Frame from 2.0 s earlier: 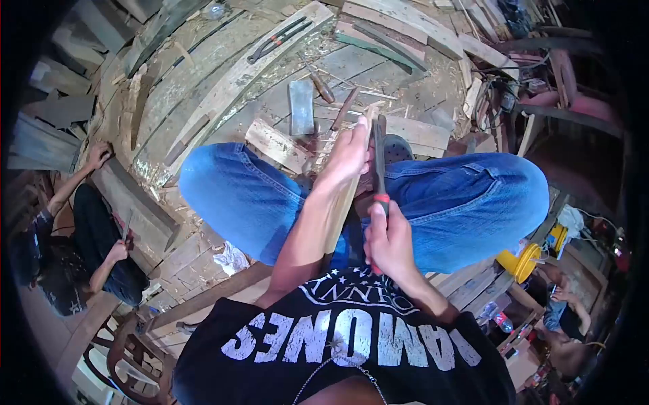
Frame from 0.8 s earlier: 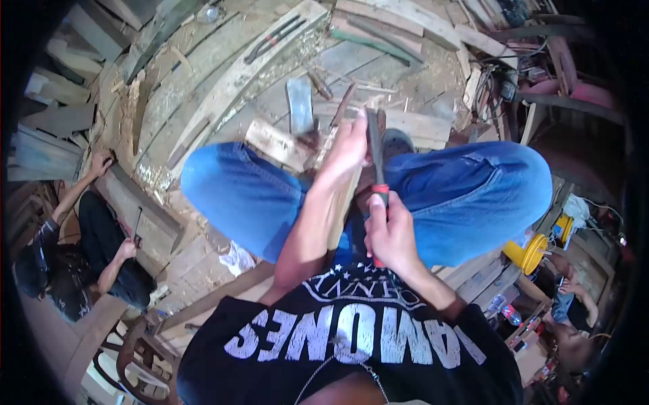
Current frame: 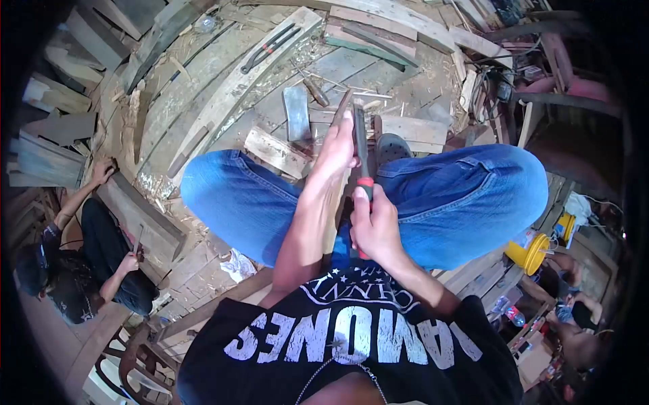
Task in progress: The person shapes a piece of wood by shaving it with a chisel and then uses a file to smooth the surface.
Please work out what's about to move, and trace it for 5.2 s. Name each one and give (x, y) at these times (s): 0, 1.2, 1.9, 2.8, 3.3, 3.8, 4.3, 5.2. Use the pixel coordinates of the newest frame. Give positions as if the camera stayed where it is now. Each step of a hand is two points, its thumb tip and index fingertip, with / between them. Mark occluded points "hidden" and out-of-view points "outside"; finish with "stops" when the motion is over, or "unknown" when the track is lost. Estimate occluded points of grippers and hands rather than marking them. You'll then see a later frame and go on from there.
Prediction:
narrow light wooden stick: (342, 182) (341, 180) (341, 179) (347, 179) (343, 178) (346, 182) (347, 183) (390, 191)
chisel with red and black handle: (365, 179) (365, 186) (365, 179) (372, 181) (370, 171) (379, 143) (396, 156) (457, 126)
left hand: (348, 111)/(361, 140) (348, 111)/(365, 131) (348, 111)/(365, 131) (355, 110)/(368, 134) (353, 104)/(366, 127) (356, 121)/(366, 148) (355, 110)/(370, 144) (381, 170)/(399, 202)
right hand: (361, 193)/(361, 199) (362, 196)/(362, 200) (358, 190)/(357, 197) (363, 189)/(364, 195) (367, 173)/(361, 192) (376, 140)/(363, 160) (386, 161)/(379, 170) (427, 146)/(417, 132)

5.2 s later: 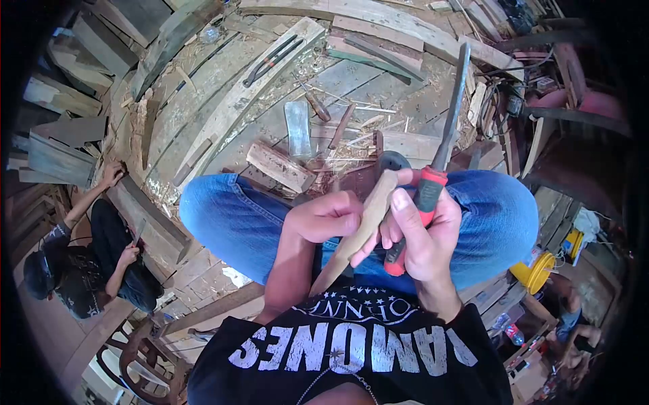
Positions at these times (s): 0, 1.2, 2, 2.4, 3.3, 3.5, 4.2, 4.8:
narrow light wooden stick: (358, 236) (363, 220) (322, 197) (322, 199) (325, 210) (328, 200) (312, 204) (320, 204)
chisel with red and black handle: (436, 170) (444, 168) (369, 191) (358, 204) (352, 193) (370, 173) (363, 207) (360, 212)
left hand: (350, 215)/(373, 241) (366, 211)/(381, 229) (319, 138)/(341, 165) (322, 137)/(341, 157) (336, 150)/(344, 166) (341, 155)/(348, 170) (325, 146)/(331, 161) (322, 141)/(337, 158)
right hand: (398, 194)/(392, 176) (397, 181)/(402, 160) (366, 204)/(359, 204) (353, 217)/(358, 216) (346, 203)/(352, 205) (365, 179)/(366, 188) (358, 221)/(352, 214) (356, 226)/(361, 217)

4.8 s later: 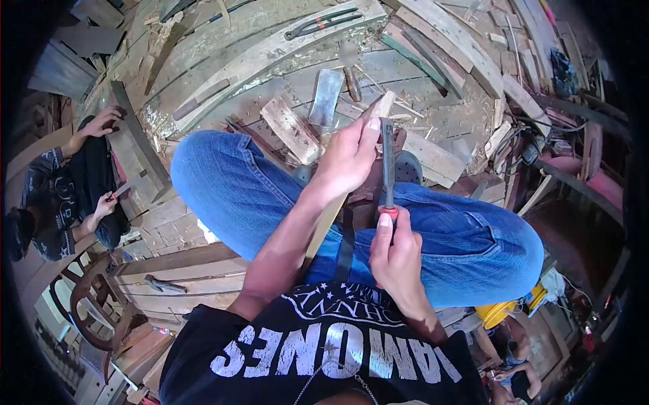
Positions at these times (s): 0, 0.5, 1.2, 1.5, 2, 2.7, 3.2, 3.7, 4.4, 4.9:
narrow light wooden stick: (348, 184) (338, 187) (351, 196) (354, 194) (350, 193) (361, 201) (360, 193) (354, 195) (365, 204) (368, 191)
chisel with red and black handle: (388, 207) (372, 193) (396, 204) (395, 209) (389, 205) (437, 209) (400, 225) (388, 203) (473, 208) (404, 226)
left hand: (375, 121)/(379, 143) (367, 118)/(363, 134) (378, 134)/(388, 158) (377, 138)/(387, 160) (376, 135)/(376, 164) (380, 153)/(383, 190) (382, 138)/(386, 177) (375, 128)/(377, 163) (383, 156)/(386, 193) (382, 136)/(387, 180)
right hand: (382, 219)/(385, 211) (362, 198)/(371, 201) (395, 210)/(381, 219) (394, 213)/(382, 224) (384, 207)/(383, 219) (431, 216)/(419, 234) (390, 232)/(390, 238) (379, 201)/(380, 211) (470, 211)/(448, 225) (395, 233)/(394, 237)

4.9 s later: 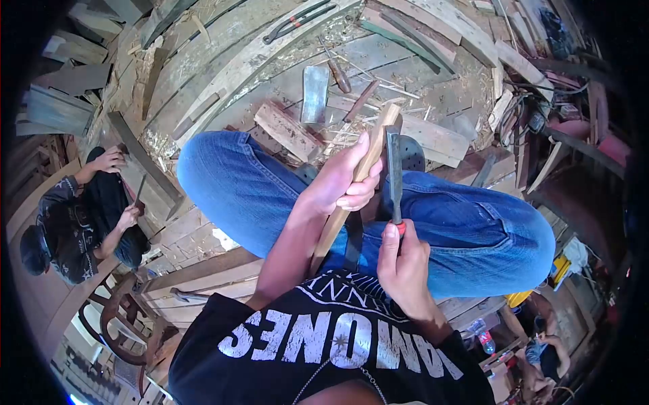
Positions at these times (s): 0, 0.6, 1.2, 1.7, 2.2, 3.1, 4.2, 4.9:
chisel with red and black handle: (396, 219) (386, 196) (386, 203) (392, 200) (432, 178) (394, 209) stops
left hand: (360, 130)/(372, 174) (361, 124)/(371, 162) (361, 128)/(372, 169) (372, 133)/(380, 172) (368, 137)/(375, 183) (370, 125)/(375, 160) (365, 131)/(370, 167) (372, 133)/(372, 167)
right hand: (386, 227)/(387, 231) (376, 198)/(380, 206) (377, 206)/(378, 213) (388, 196)/(388, 205) (424, 182)/(412, 201) (385, 216)/(385, 225) (397, 214)/(387, 238) (387, 214)/(387, 229)

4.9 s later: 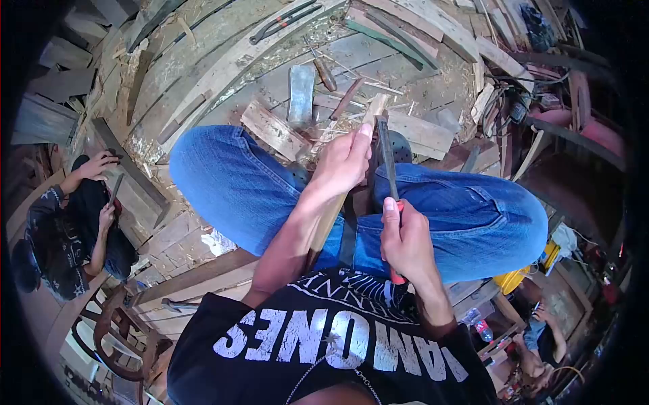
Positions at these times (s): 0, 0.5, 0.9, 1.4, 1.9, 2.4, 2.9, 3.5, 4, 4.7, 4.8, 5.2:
narrow light wooden stick: (345, 186) (360, 209) (355, 189) (354, 186) (354, 189) (345, 177) (346, 184) (355, 194) (348, 178) (346, 180) (346, 183) (340, 185)
chisel with red and black handle: (394, 199) (482, 140) (411, 191) (396, 206) (426, 172) (394, 207) (390, 188) (458, 183) (395, 210) (387, 196) (386, 195) (380, 208)
left hand: (366, 124)/(366, 158) (383, 160)/(384, 185) (370, 134)/(375, 172) (372, 128)/(376, 165) (370, 139)/(374, 175) (355, 121)/(365, 161) (363, 128)/(367, 164) (368, 148)/(372, 183) (352, 123)/(365, 168) (359, 127)/(364, 164) (358, 127)/(363, 164) (354, 124)/(361, 160)
right hand: (385, 202)/(385, 218) (463, 143)/(443, 165) (407, 196)/(400, 218) (388, 209)/(387, 222) (423, 174)/(411, 201) (385, 211)/(389, 224) (380, 190)/(379, 205) (453, 185)/(436, 209) (392, 215)/(383, 208) (379, 198)/(382, 198) (378, 198)/(381, 199) (375, 208)/(375, 212)

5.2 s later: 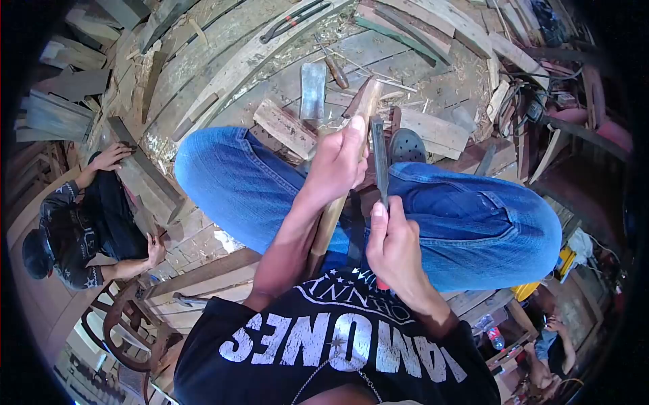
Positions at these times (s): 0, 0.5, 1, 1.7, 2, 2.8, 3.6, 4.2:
narrow light wooden stick: (344, 180) (345, 182) (349, 178) (351, 181) (352, 181) (345, 182) (356, 191) (354, 197)
chisel with red and black handle: (384, 205) (397, 199) (393, 193) (404, 190) (400, 191) (387, 180) (405, 215) (397, 190)
left hand: (357, 117)/(365, 155) (361, 115)/(368, 153) (366, 115)/(371, 153) (370, 118)/(377, 153) (371, 118)/(378, 153) (359, 118)/(367, 152) (370, 132)/(377, 173) (371, 133)/(377, 169)
right hand: (379, 205)/(380, 209) (393, 200)/(388, 208) (386, 193)/(388, 198) (394, 189)/(395, 194) (391, 193)/(392, 198) (384, 175)/(383, 187) (396, 220)/(396, 224) (390, 189)/(392, 196)

